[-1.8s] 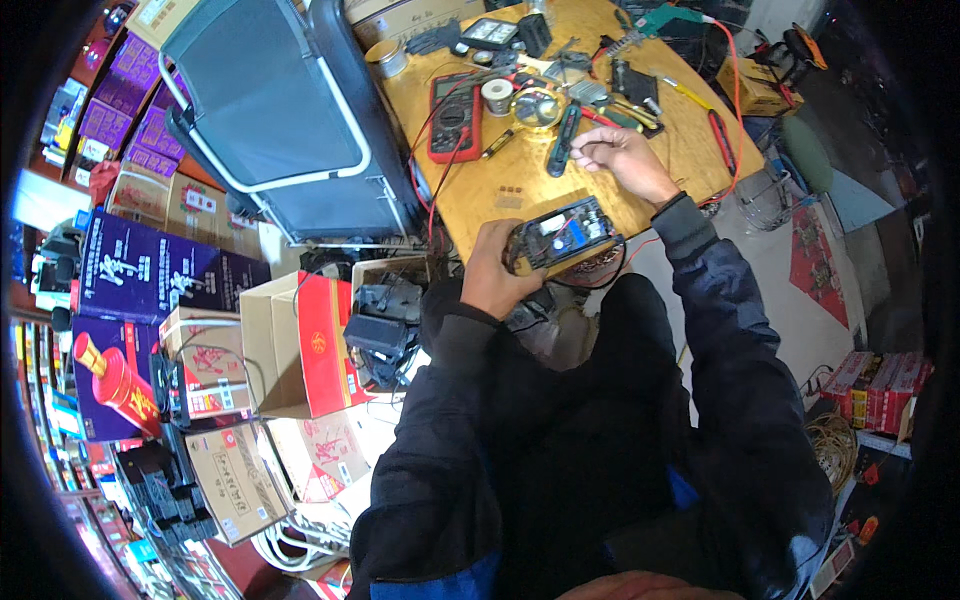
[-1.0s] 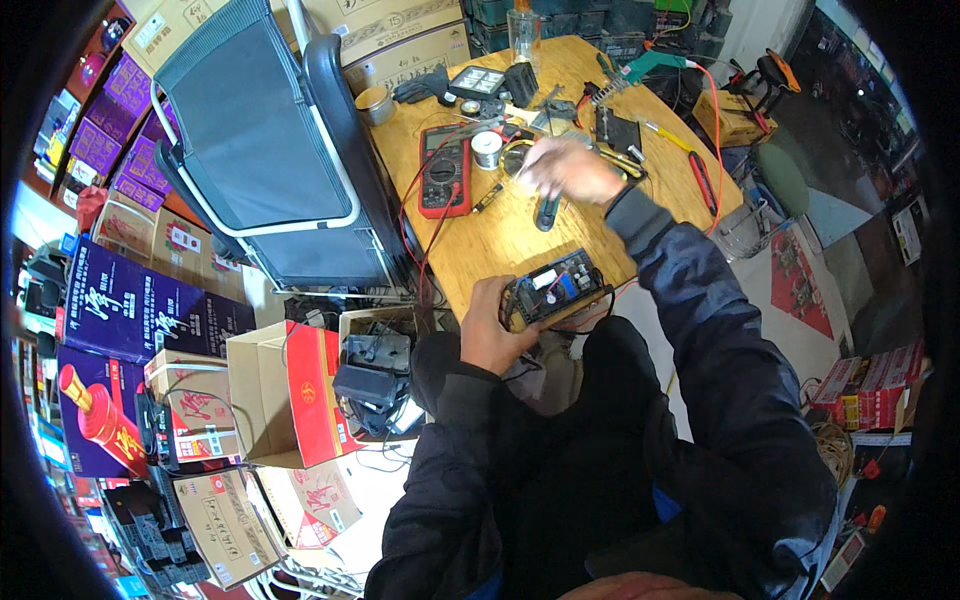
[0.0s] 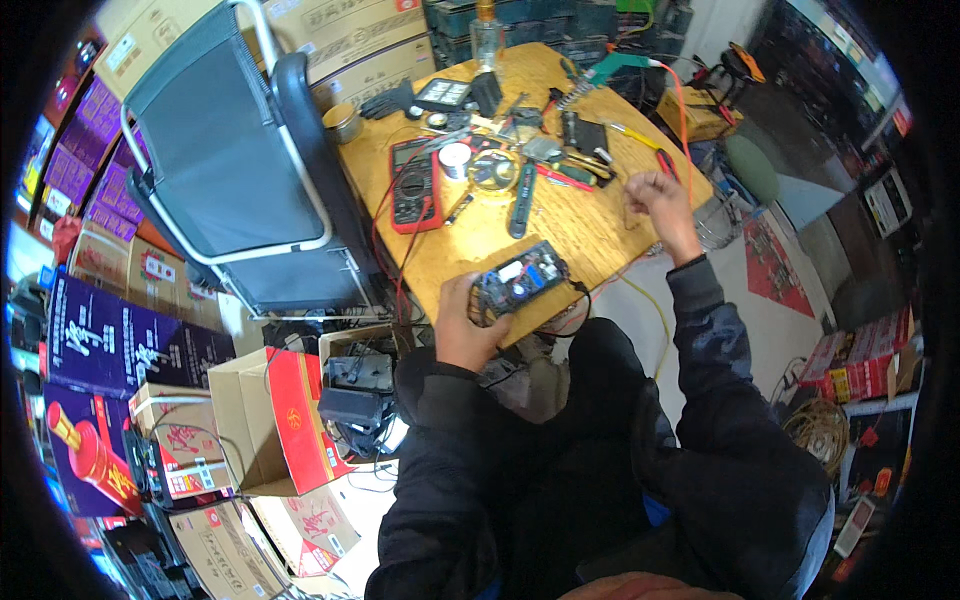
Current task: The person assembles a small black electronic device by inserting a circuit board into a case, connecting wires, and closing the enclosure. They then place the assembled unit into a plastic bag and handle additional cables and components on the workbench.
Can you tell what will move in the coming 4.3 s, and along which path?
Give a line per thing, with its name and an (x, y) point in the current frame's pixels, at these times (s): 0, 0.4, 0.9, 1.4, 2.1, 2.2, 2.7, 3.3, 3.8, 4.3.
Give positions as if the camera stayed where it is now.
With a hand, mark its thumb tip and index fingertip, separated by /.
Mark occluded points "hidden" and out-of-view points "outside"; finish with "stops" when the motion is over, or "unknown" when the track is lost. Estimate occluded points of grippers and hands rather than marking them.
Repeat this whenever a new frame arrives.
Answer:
open black device with circuit board: (519, 279) (507, 245) stops
red and black hand tool: (667, 167) (667, 167) (667, 167) (667, 167) (667, 167) (670, 172) (599, 169) (579, 179) stops
yellow utility knife: (636, 136) (636, 136) (636, 136) (636, 136) (636, 136) (636, 136) (636, 136) (631, 133) (613, 134) (615, 142)
short thin wire: (626, 211) (606, 213) (579, 187) (576, 185) (587, 184) (587, 184) hidden hidden hidden hidden
left hand: (504, 318)/(477, 277) (488, 277)/(463, 240) (482, 270)/(455, 235) (482, 268)/(450, 236) (487, 267)/(462, 232) stops
right hand: (634, 182)/(629, 182) (604, 206)/(615, 193) (620, 197)/(614, 184) (585, 192)/(574, 182) (622, 212)/(619, 191) (653, 207)/(660, 184) (589, 204)/(586, 186) (641, 148)/(646, 132) (606, 157)/(603, 152) (614, 220)/(616, 224)

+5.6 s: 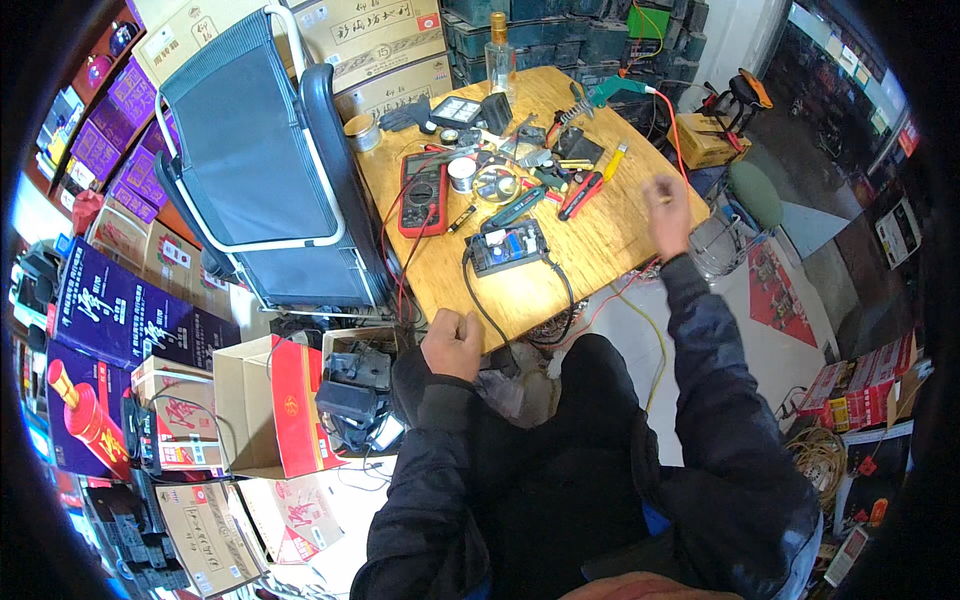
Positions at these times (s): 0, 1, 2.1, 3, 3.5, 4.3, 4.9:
large clear plastic bag: (506, 393) (506, 393) (506, 393) (506, 393) (506, 393) (506, 393) (427, 377)
left hand: (473, 315)/(461, 334) (475, 318)/(464, 334) (465, 314)/(454, 333) (479, 385)/(483, 397) (500, 415)/(500, 423) (490, 399)/(463, 393) (454, 394)/(444, 395)
right hand: (641, 188)/(646, 186) (563, 138)/(566, 134) (585, 238)/(596, 244) (592, 235)/(603, 240) (597, 231)/(606, 232) (613, 232)/(622, 243) (616, 232)/(624, 240)

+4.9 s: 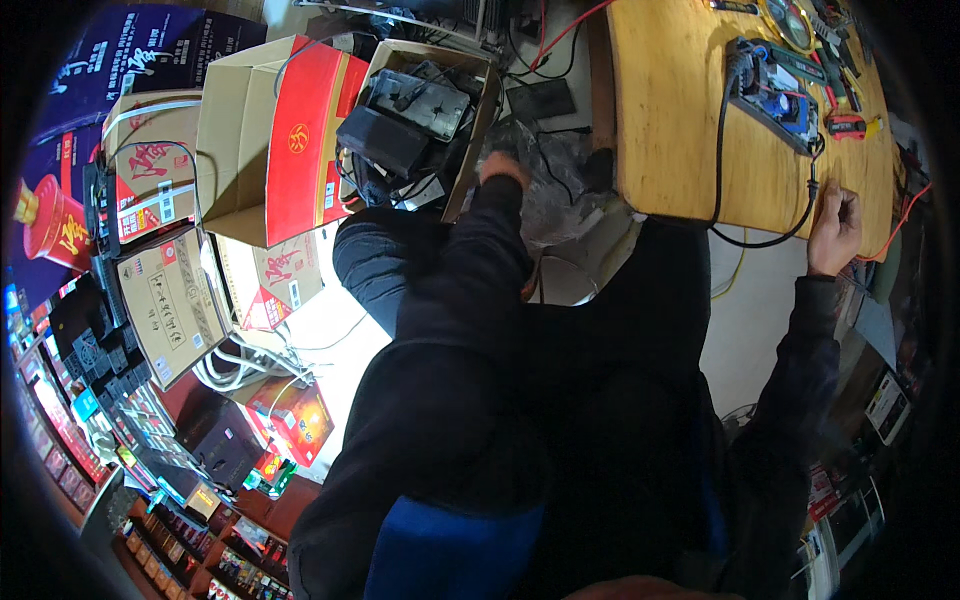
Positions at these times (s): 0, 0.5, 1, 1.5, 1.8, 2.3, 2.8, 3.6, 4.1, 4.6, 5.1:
large clear plastic bag: (547, 183) (524, 200) (462, 297) (353, 425) (390, 440) (451, 367) (458, 387) (469, 363) (416, 386) (400, 376) (403, 399)
shallow black plastic case shell: hidden hidden hidden hidden (564, 194) (518, 168) (477, 236) (437, 224) (378, 226) (394, 217) (460, 259)
deep black plastic case shell: hidden hidden hidden (434, 237) (458, 278) (449, 251) (439, 299) (448, 291) (414, 306) (397, 298) (385, 321)
left hand: (521, 172)/(508, 166) (462, 163)/(480, 160) (359, 190)/(386, 179) (154, 348)/(140, 304) (199, 384)/(190, 346) (344, 284)/(356, 244) (361, 279)/(382, 247) (372, 299)/(399, 268) (347, 308)/(362, 276) (349, 318)/(357, 278) (330, 329)/(340, 289)
right hand: (834, 186)/(829, 197) (825, 166)/(829, 170) (792, 271)/(784, 252) (573, 219)/(526, 206) (564, 215)/(558, 181) (549, 215)/(545, 167) (496, 282)/(497, 196) (541, 120)/(538, 101) (477, 367)/(461, 264) (473, 309)/(467, 240) (529, 276)/(516, 230)

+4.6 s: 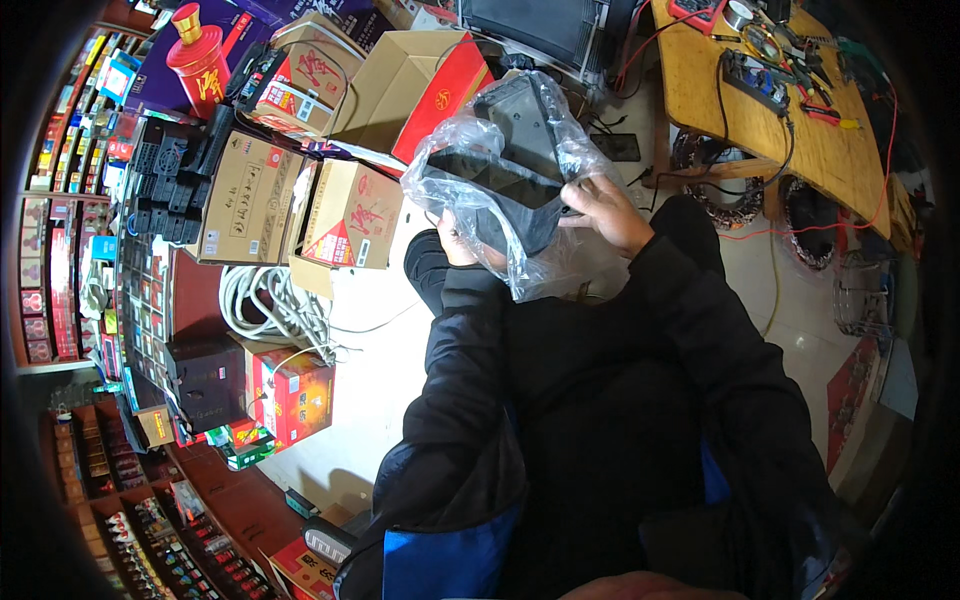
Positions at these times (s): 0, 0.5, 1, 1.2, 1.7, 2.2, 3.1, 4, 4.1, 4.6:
large clear plastic bag: (510, 187) (506, 208) (479, 191) (494, 193) (519, 209) (487, 216) (369, 223) (389, 207) stops
shallow black plastic case shell: hidden (583, 191) (604, 201) (596, 209) (581, 219) (553, 213) (566, 152) (543, 95) (556, 99) (549, 87)
shallow black plastic case shell: (522, 124) (559, 165) (581, 173) (566, 171) (552, 212) (519, 210) (379, 199) (407, 192) stops
deep black plastic case shell: (498, 195) (476, 223) (429, 195) (453, 176) (499, 211) (462, 223) (349, 253) (371, 234) stops
left hand: (448, 207)/(462, 188) (430, 206)/(448, 186) (375, 181)/(396, 164) (398, 162)/(423, 147) (465, 177)/(492, 170) (422, 200)/(444, 186) (320, 267)/(329, 240) (333, 242)/(349, 220) stops
right hand: (566, 190)/(564, 162) (610, 170)/(599, 161) (651, 199)/(633, 177) (630, 210)/(619, 178) (587, 217)/(585, 189) (569, 203)/(568, 185) (605, 152)/(609, 146) (574, 107)/(562, 85) (588, 113)/(580, 90) (565, 105)/(570, 82)

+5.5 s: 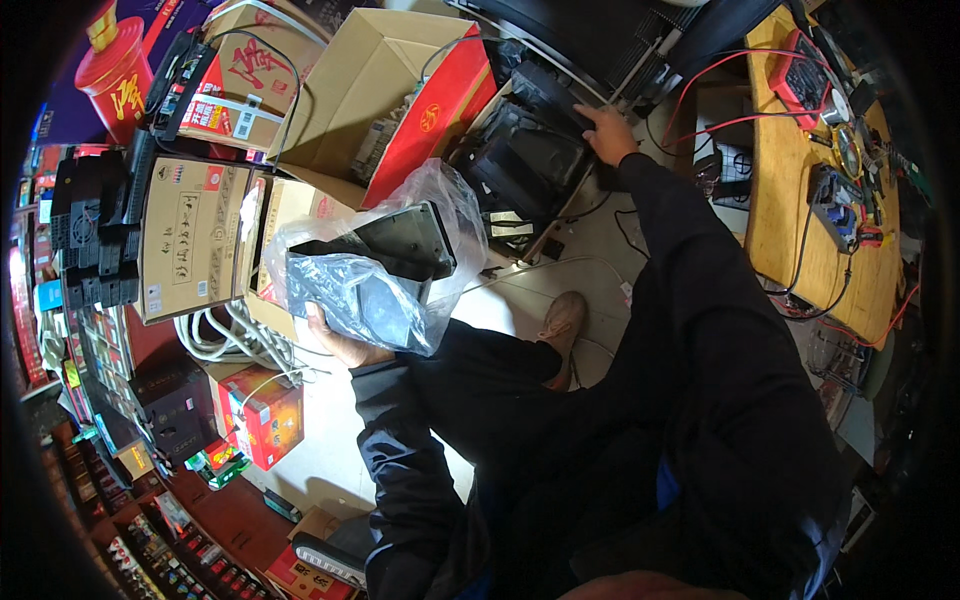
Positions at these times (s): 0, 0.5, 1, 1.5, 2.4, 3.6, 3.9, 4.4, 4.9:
large clear plastic bag: (379, 258) (388, 252) (388, 254) (407, 282) (418, 261) (432, 276) (421, 291) (439, 273) (438, 279)
shallow black plastic case shell: (408, 243) (415, 233) (430, 234) (488, 265) (559, 97) (568, 144) (568, 144) hidden hidden
deep black plastic case shell: (355, 297) (365, 285) (373, 273) (392, 281) (385, 277) (404, 282) (482, 273) (571, 125) (556, 134)
left hand: (305, 307)/(325, 268) (308, 296)/(329, 261) (314, 297)/(331, 263) (332, 289)/(350, 261) (347, 299)/(360, 281) (342, 298)/(374, 267) (359, 288)/(366, 271) (352, 285)/(364, 272) (347, 291)/(361, 272)
right hand: (586, 133)/(576, 104) (589, 124)/(573, 101) (590, 145)/(592, 121) (522, 249)/(511, 227) (584, 106)/(592, 73) (427, 341)/(436, 259) (503, 306)/(503, 247) (583, 140)/(613, 99) (580, 209)/(587, 194)

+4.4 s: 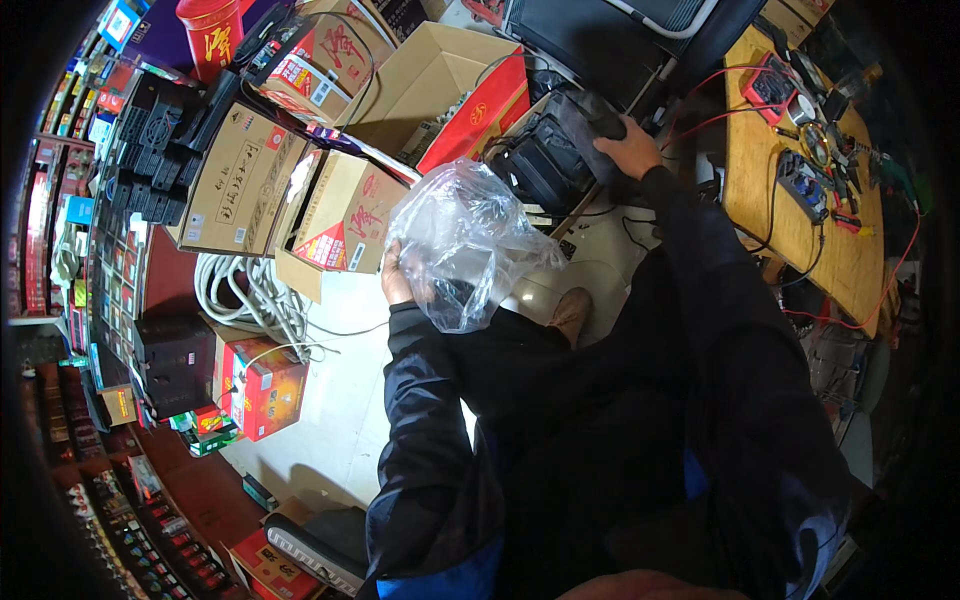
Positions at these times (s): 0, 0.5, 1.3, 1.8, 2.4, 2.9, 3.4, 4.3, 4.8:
large clear plastic bag: (468, 243) (466, 248) (469, 284) (430, 331) (467, 259) (506, 254) (530, 267) (542, 267) (572, 285)
small white circuit breaker: hidden hidden hidden hidden (515, 266) (652, 207) (659, 229) (634, 223) (585, 250)
left hand: (391, 241)/(402, 234) (386, 245)/(400, 234) (350, 246)/(380, 244) (344, 267)/(377, 259) (359, 216)/(370, 198) (450, 232)/(444, 224) (495, 255)/(483, 232) (507, 260)/(493, 232) (537, 251)/(550, 229)
right hand: (597, 143)/(623, 116) (592, 201)/(599, 192) (477, 308)/(457, 275) (499, 298)/(499, 281) (517, 271)/(515, 264) (673, 223)/(663, 194) (676, 237)/(664, 210) (658, 232)/(640, 207) (594, 264)/(597, 236)

